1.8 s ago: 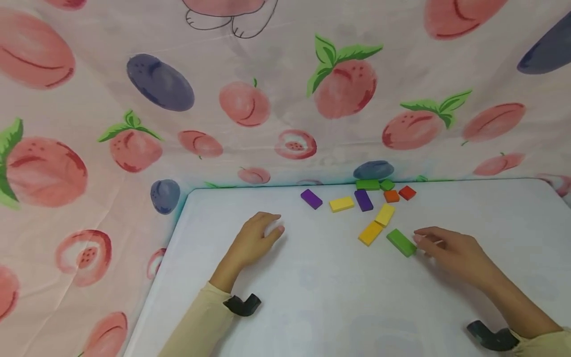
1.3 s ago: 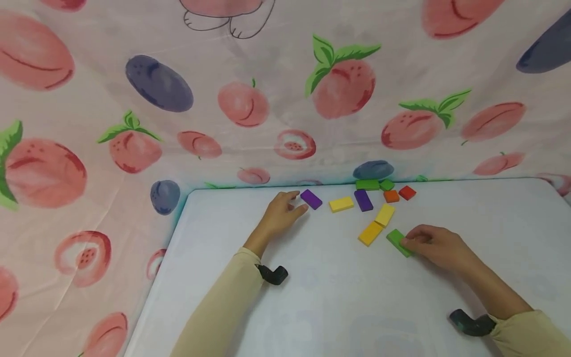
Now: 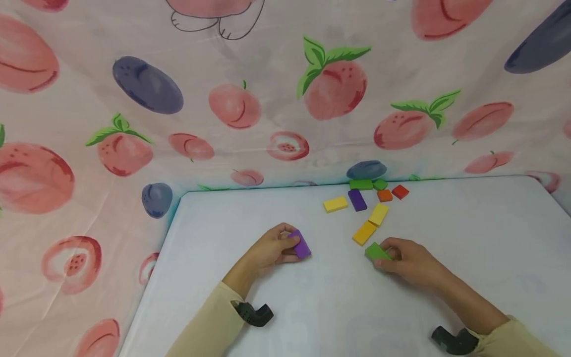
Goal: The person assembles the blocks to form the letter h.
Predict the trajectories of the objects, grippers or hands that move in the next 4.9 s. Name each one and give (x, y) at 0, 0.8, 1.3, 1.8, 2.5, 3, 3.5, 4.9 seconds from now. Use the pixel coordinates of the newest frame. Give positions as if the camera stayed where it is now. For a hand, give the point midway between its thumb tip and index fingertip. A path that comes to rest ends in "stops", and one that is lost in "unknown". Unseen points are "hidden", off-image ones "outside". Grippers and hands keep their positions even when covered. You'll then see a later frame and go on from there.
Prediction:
purple rectangular block: (300, 245) (317, 285) (317, 286) (318, 288) stops
green rectangular block: (377, 255) (331, 256) (322, 249) (318, 251) (319, 256) (319, 257) stops
left hand: (301, 236) (317, 276) (317, 276) (317, 278) (319, 293) (317, 290) (317, 277) unknown
right hand: (376, 258) (328, 248) (321, 242) (317, 245) (322, 252) (321, 254) (321, 255) (320, 260)

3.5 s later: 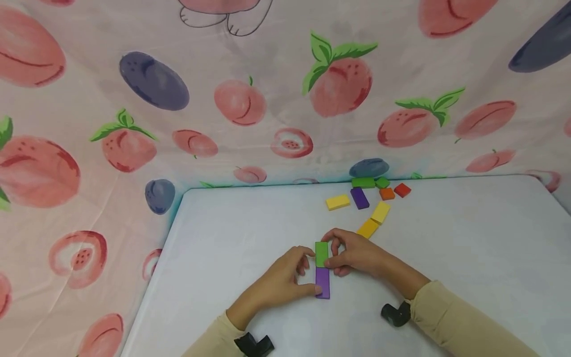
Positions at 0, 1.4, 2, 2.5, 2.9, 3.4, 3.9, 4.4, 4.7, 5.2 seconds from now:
right hand: (324, 252) (323, 257) (324, 258) (324, 258) (324, 258) (324, 255) (361, 222) (384, 209) (382, 211) (385, 206)

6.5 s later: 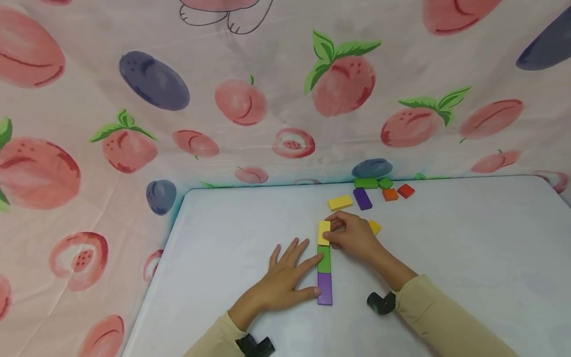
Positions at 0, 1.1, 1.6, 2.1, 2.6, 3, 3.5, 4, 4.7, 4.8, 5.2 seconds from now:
orange-yellow rectangular block: (375, 227) (375, 227) (375, 227) (375, 227) (375, 227) (375, 227) (375, 227) (370, 232) (345, 227) (341, 223) (327, 210)
right hand: (326, 228) (325, 233) (325, 233) (325, 233) (325, 233) (327, 230) (358, 218) (370, 229) (347, 218) (342, 214) (330, 202)

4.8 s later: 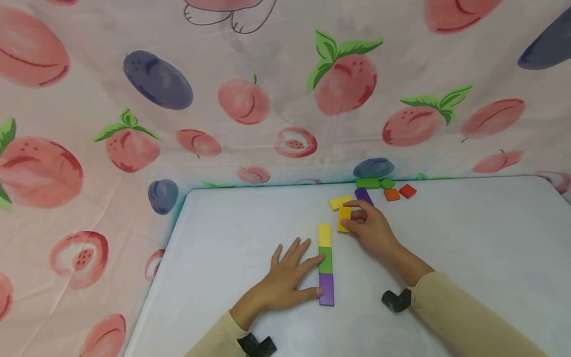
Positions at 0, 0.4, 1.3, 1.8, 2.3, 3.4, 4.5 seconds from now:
orange-yellow rectangular block: (344, 219) (331, 207) (325, 211) stops
right hand: (343, 214) (332, 202) (327, 207) (325, 217) (324, 217) (329, 210) (328, 212)

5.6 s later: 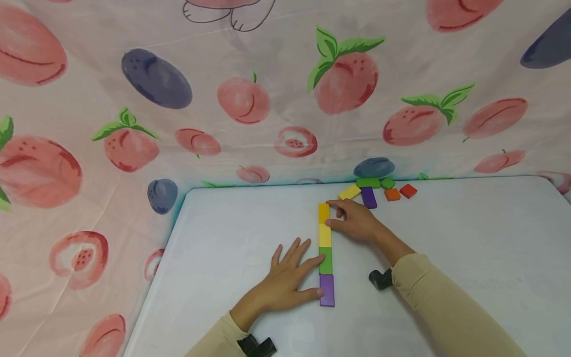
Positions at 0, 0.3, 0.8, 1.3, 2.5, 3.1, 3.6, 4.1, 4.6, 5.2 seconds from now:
light yellow rectangular block: (349, 192) (349, 192) (349, 192) (349, 192) (349, 199) (353, 211) (355, 213) (356, 215) (359, 223) (370, 232)
right hand: (328, 213) (327, 213) (328, 213) (337, 200) (348, 201) (351, 214) (354, 217) (356, 219) (363, 224) (369, 229)

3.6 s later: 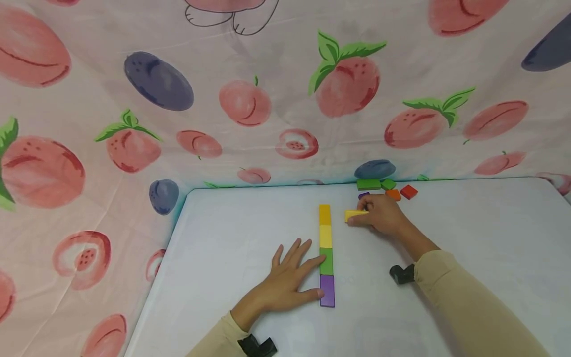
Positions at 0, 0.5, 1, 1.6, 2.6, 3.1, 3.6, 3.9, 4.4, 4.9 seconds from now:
light yellow rectangular block: (355, 214) (357, 216) (359, 224) (370, 233) (386, 266) (391, 286) (389, 290) stops
right hand: (354, 217) (357, 220) (363, 225) (369, 230) (380, 259) (386, 280) stops

